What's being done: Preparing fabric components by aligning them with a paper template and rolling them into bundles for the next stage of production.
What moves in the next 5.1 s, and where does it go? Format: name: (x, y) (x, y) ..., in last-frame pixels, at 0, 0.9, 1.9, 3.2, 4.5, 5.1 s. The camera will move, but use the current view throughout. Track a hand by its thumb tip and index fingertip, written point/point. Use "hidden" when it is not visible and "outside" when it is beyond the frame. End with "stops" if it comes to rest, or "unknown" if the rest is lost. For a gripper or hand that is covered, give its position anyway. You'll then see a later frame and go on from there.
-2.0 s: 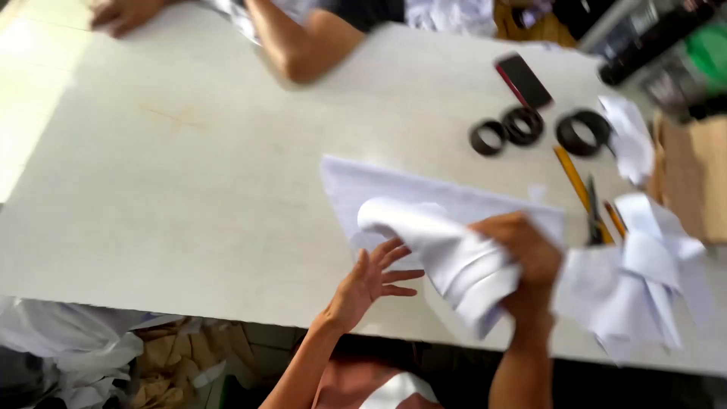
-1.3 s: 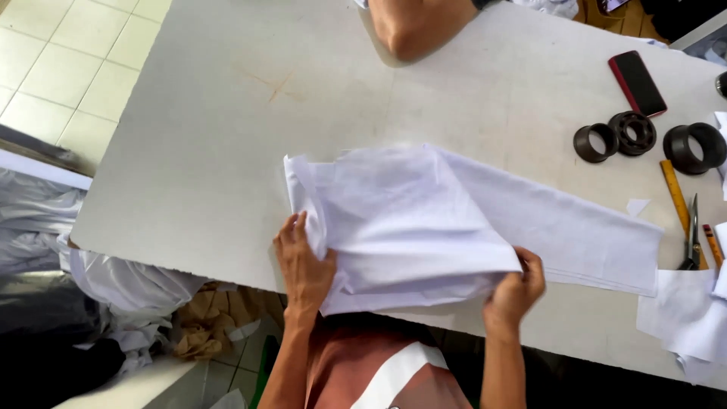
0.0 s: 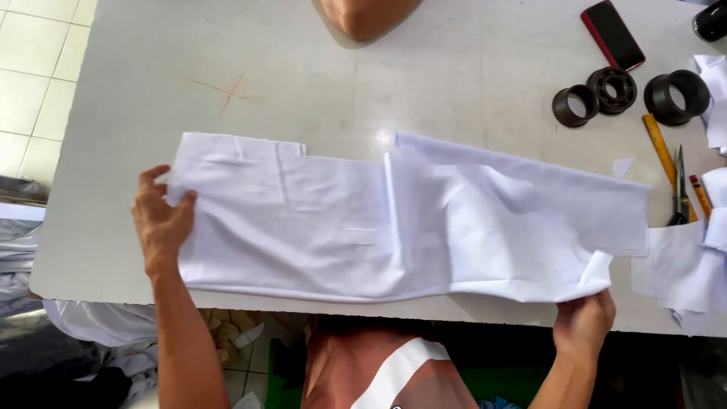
white folded fabric panel: (381, 227) (360, 245) (378, 249) (361, 246) (365, 247) (366, 243)
left hand: (188, 194)/(164, 169) (170, 194)/(133, 193) (201, 166)/(173, 182) (193, 134)/(191, 145) (214, 140)/(206, 134) (214, 136)/(205, 133)
right hand: (577, 279)/(583, 262) (565, 266)/(576, 278) (555, 223)/(590, 252) (552, 284)/(557, 292) (577, 289)/(576, 277) (583, 291)/(581, 277)

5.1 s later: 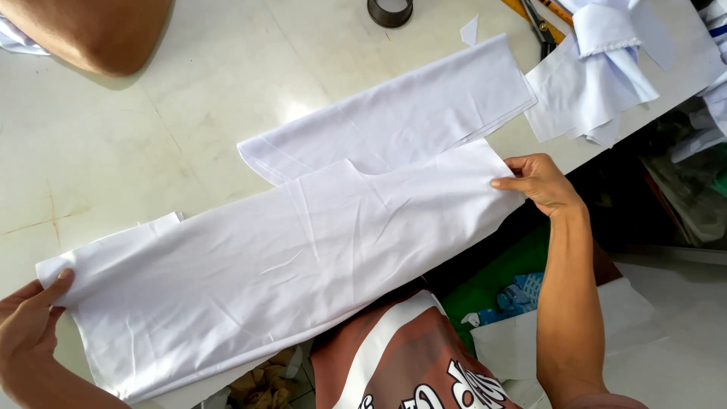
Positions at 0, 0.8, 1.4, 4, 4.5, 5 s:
white folded fabric panel: (290, 264) (287, 271) (274, 263) (332, 285) stops
white tapered fabric sleeve piece: (398, 116) (398, 116) (398, 116) (420, 155) (232, 251) (263, 242)
left hand: (71, 273)/(65, 274) (69, 274)/(63, 278) (9, 292)/(4, 303) (259, 230)/(256, 221) (112, 306)/(69, 304) (132, 309)/(90, 315)
right hand: (491, 186)/(486, 172) (484, 172)/(482, 171) (494, 148)/(500, 144) (522, 59)/(531, 38) (355, 181)/(380, 190) (409, 171)/(410, 152)

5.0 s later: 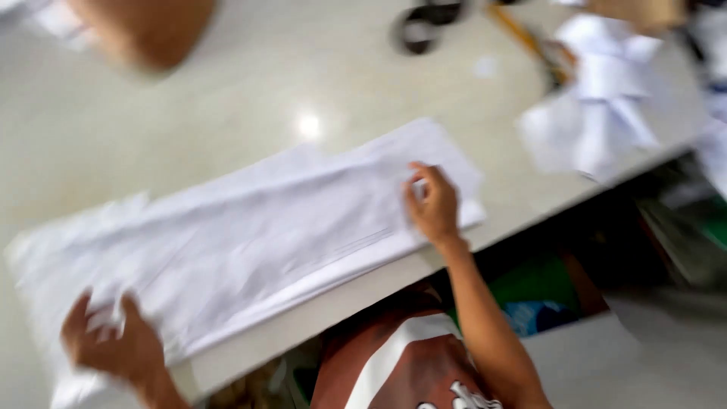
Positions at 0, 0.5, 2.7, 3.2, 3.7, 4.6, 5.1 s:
white tapered fabric sleeve piece: (261, 239) hidden (279, 259) stops
white fabric panel with frayed edge: hidden hidden outside (424, 22) (332, 131) (194, 173) (190, 143)
left hand: (125, 293)/(84, 293) (554, 270)/(561, 264) (549, 140)/(556, 124) (46, 196)/(35, 140) outside unknown
right hand: (407, 185)/(409, 167) (692, 216)/(698, 210) unknown

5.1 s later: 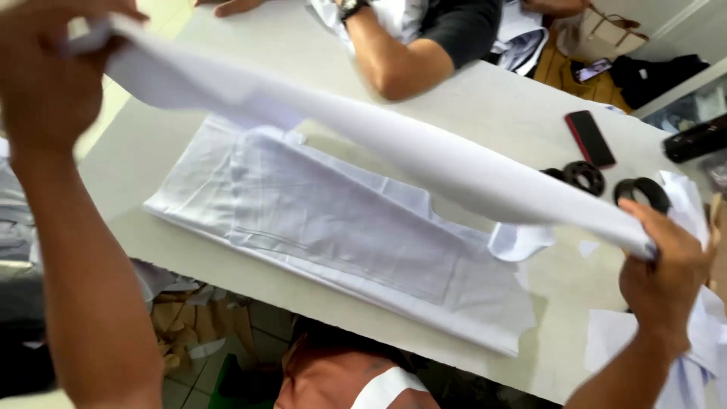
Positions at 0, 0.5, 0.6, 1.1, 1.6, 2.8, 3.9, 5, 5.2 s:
white fabric panel with frayed edge: (375, 142) (339, 203) (338, 207) (334, 221) (342, 228) (326, 224) (319, 225) (318, 226) (322, 221)
right hand: (642, 245)/(625, 201) (527, 313)/(500, 270) (532, 320)/(505, 276) (529, 303)/(542, 288) (559, 238)/(563, 243) (515, 235)/(515, 231) (536, 216)/(532, 213) (541, 246)/(536, 238) (532, 236)/(532, 228)

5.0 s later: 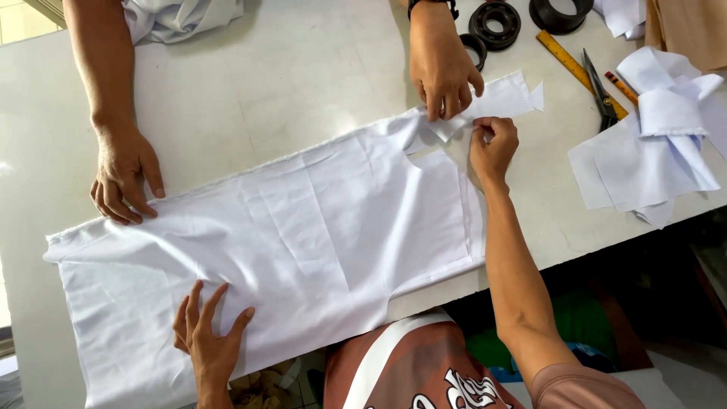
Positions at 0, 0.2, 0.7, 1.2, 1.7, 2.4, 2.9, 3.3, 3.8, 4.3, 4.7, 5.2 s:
white fabric panel with frayed edge: (267, 267) (265, 261) (256, 257) (267, 254) (267, 254) (267, 254) (282, 239) (282, 249) (285, 244) (283, 242) (289, 247) (289, 248)
black tailor's scissors: (601, 94) (601, 94) (601, 94) (599, 91) (594, 84) (681, 49) outside (558, 219) (538, 219) (517, 199) (504, 194) (481, 167)
left hand: (251, 312)/(229, 288) (252, 311)/(229, 288) (250, 308)/(223, 283) (354, 258)/(344, 241) (393, 228)/(393, 218) (408, 215)/(409, 206) (435, 148)/(437, 146) (439, 128)/(440, 130) (440, 133)/(445, 135) (440, 130)/(442, 131) (443, 127)/(444, 129) (443, 133)/(441, 132)
right hand: (483, 129)/(474, 124) (468, 128)/(465, 117) (539, 134)/(537, 123) (605, 114)/(608, 95) (600, 114)/(608, 112) (668, 70)/(669, 62) (721, 46)/(712, 41) (564, 216)/(535, 216) (549, 240)/(536, 216) (553, 248)/(528, 215) (532, 223)/(516, 208) (492, 199)/(490, 178)

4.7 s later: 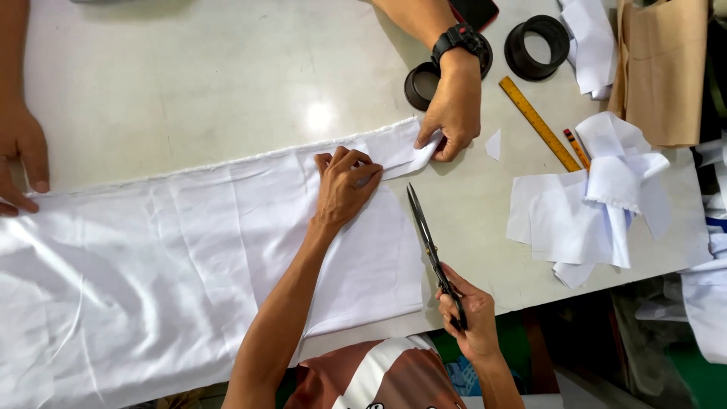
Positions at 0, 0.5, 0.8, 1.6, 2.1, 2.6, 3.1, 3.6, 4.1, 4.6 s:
white fabric panel with frayed edge: (187, 278) (189, 279) (191, 280) (188, 278) (187, 280) (168, 287) (145, 283) stops
black tailor's scissors: (432, 252) (416, 217) (415, 216) (410, 194) (417, 205) (479, 270) (477, 222) stops
left hand: (380, 170)/(382, 173) (380, 177)/(378, 175) (378, 176)/(377, 175) (379, 176)/(378, 175) (379, 178)/(378, 176) (381, 184)/(382, 186) (218, 263)/(214, 261) (235, 237)/(202, 200) (253, 233)/(220, 191) (264, 229)/(222, 192)
right hand: (450, 292)/(442, 266) (420, 255)/(424, 229) (417, 258)/(424, 230) (414, 230)/(417, 207) (421, 244)/(425, 218) (466, 317)/(488, 284) (468, 272)/(481, 246) (352, 274)/(357, 253) (486, 303)/(495, 295) (621, 247)/(640, 245)

